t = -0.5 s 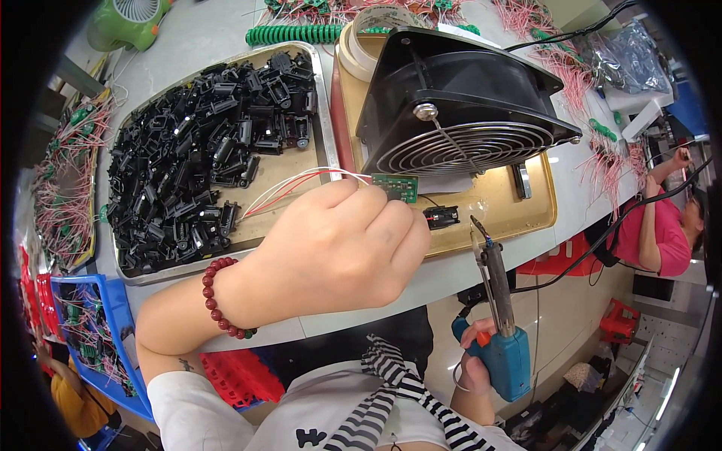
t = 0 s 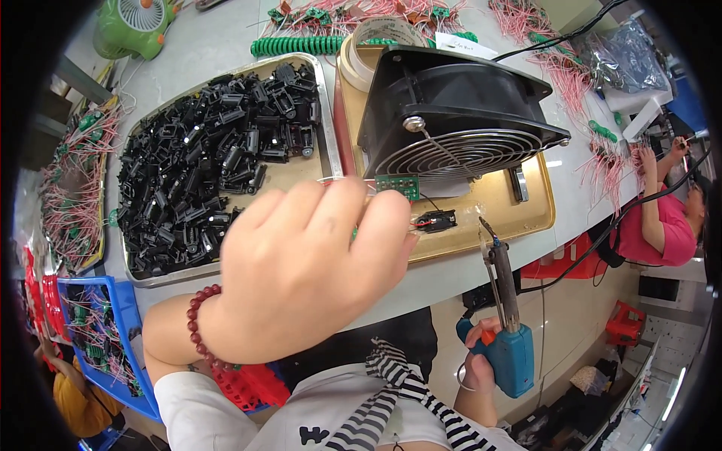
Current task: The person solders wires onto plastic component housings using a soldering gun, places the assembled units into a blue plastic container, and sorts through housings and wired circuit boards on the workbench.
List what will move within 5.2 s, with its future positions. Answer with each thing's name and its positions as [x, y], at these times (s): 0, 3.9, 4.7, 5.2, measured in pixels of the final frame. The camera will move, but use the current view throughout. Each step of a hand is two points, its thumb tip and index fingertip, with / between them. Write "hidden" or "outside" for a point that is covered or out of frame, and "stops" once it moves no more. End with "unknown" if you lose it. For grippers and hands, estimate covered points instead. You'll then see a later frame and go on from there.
blue soldering gun: [508, 334] [515, 308] [521, 330] [518, 334]
left hand: [381, 238]/[378, 220] [145, 388]/[143, 379] [241, 192]/[235, 186] [252, 95]/[235, 97]
right hand: [476, 357]/[492, 322] [484, 328]/[507, 292] [490, 358]/[503, 312] [487, 361]/[500, 317]

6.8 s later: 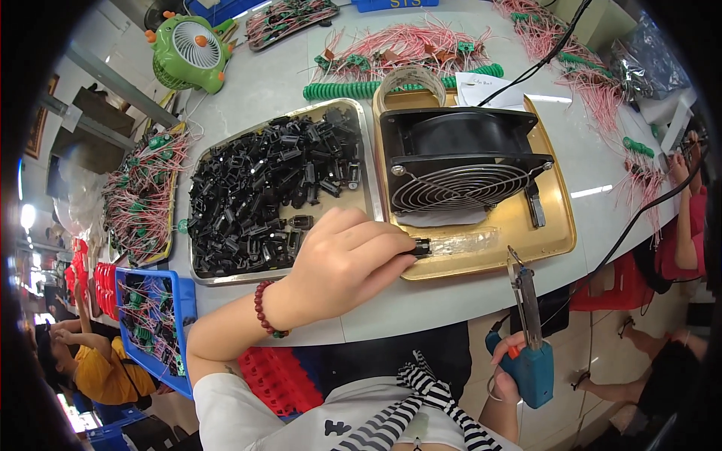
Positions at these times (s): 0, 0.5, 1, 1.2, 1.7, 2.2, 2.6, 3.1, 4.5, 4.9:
blue soldering gun: [531, 352] [533, 352] [534, 348] [534, 350] [536, 350] [538, 353] [540, 354] [549, 347] [553, 340] [551, 347]
black plastic housing: [300, 222] [300, 222] [300, 222] [306, 220] [331, 226] [452, 249] [464, 245] [456, 245] stops
left hand: [401, 258]/[403, 246] [400, 263]/[406, 251] [293, 236]/[286, 220] [311, 227]/[305, 217] [330, 236]/[329, 224] [429, 260]/[438, 246] [444, 257]/[449, 244] [350, 180]/[339, 183] [375, 311]/[364, 284] [373, 263]/[352, 244]
right hand: [501, 379]/[519, 337] [501, 378]/[521, 337] [503, 373]/[522, 330] [503, 374]/[520, 332] [505, 373]/[523, 333] [506, 376]/[527, 335] [505, 377]/[529, 342] [513, 369]/[537, 335] [517, 365]/[539, 330] [515, 372]/[538, 337]

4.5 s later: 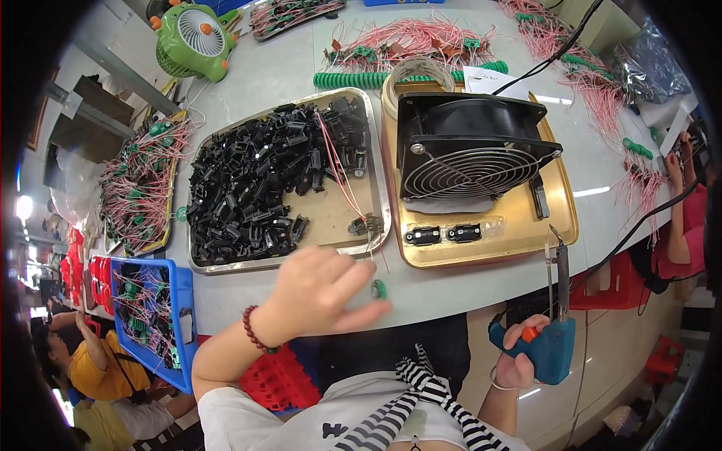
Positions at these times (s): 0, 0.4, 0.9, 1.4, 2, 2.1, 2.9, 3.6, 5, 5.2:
blue soldering gun: [555, 331] [553, 338] [550, 334] [549, 338] [527, 346] [524, 347] [499, 363] [494, 360] [499, 360] [504, 360]
green circuit board with wires: [372, 224] [364, 232] [354, 277] [400, 250] [380, 231] [380, 232] hidden hidden hidden hidden
left hand: [379, 300]/[368, 272] [377, 251]/[356, 230] [371, 299]/[353, 283] [418, 267]/[419, 273] [397, 235]/[399, 228] [399, 237]/[400, 229] [397, 238]/[404, 225] stops
right hand: [520, 356]/[541, 322] [517, 363]/[540, 329] [516, 360]/[538, 323] [514, 364]/[537, 327] [489, 370]/[513, 335] [487, 371]/[511, 335] [456, 379]/[481, 353] [454, 377]/[469, 358] [456, 380]/[482, 347] [459, 382]/[485, 343]

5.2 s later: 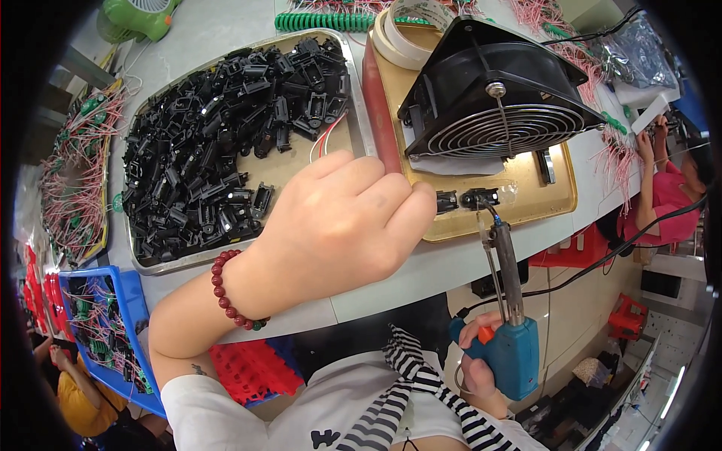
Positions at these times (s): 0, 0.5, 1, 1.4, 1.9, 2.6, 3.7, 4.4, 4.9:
left hand: [394, 209]/[421, 190] [395, 209]/[422, 189] [371, 221]/[397, 210] [379, 203]/[400, 186] [375, 212]/[393, 194] [396, 214]/[397, 203] [380, 213]/[379, 208] stops
right hand: [469, 362]/[487, 316] [472, 360]/[492, 313] [476, 360]/[498, 312] [476, 357]/[498, 310] [478, 353]/[500, 309] [480, 361]/[494, 318] [468, 353]/[489, 320] stops

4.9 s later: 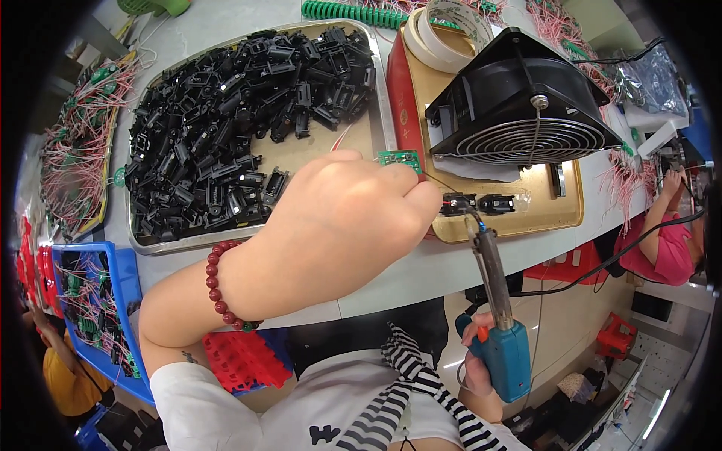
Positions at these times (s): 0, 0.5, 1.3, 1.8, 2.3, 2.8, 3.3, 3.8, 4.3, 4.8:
blue soldering gun: [504, 335] [511, 335] [520, 327] [540, 328] [541, 296] [541, 299] [538, 294] [539, 295] [542, 302] [542, 314]
blue plastic container: [97, 309] [97, 309] [97, 309] [97, 309] [97, 309] [97, 309] [97, 309] [97, 309] [95, 328] [88, 345]
black plastic housing: [457, 204] [457, 204] [457, 204] [513, 248] hidden hidden hidden hidden hidden hidden
green circuit board with wires: [399, 162] [401, 163] [414, 185] [374, 344] hidden [69, 307] [64, 303] hidden hidden hidden
left hand: [400, 210]/[400, 206] [400, 210]/[402, 204] [418, 203]/[379, 171] [455, 274]/[460, 235] unknown
right hand: [468, 359]/[484, 326] [474, 360]/[488, 318] [488, 352]/[507, 314] [510, 354]/[526, 310] [492, 319]/[505, 313] [499, 305]/[513, 320] [502, 308]/[512, 315] [507, 309]/[511, 314] [497, 323]/[520, 309] [510, 338]/[529, 295]

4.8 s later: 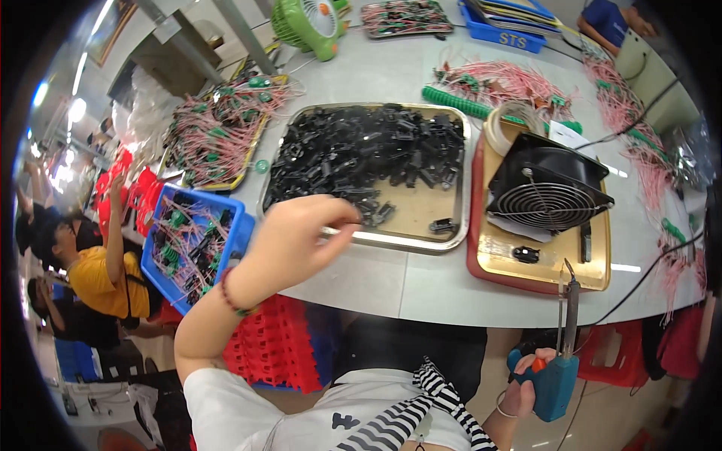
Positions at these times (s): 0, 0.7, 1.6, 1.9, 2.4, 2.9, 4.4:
blue soldering gun: [558, 368] [558, 378] [559, 368] [556, 370] [557, 383] [555, 377] [580, 374]
left hand: [354, 228]/[351, 220] [412, 101]/[419, 87] [422, 156]/[435, 148] [425, 12]/[427, 7] outside outside [484, 68]/[481, 64]
right hand: [525, 383]/[551, 351] [527, 389]/[552, 362] [531, 381]/[555, 356] [527, 384]/[550, 359] [530, 395]/[550, 372] [528, 389]/[547, 369] [552, 380]/[575, 362]

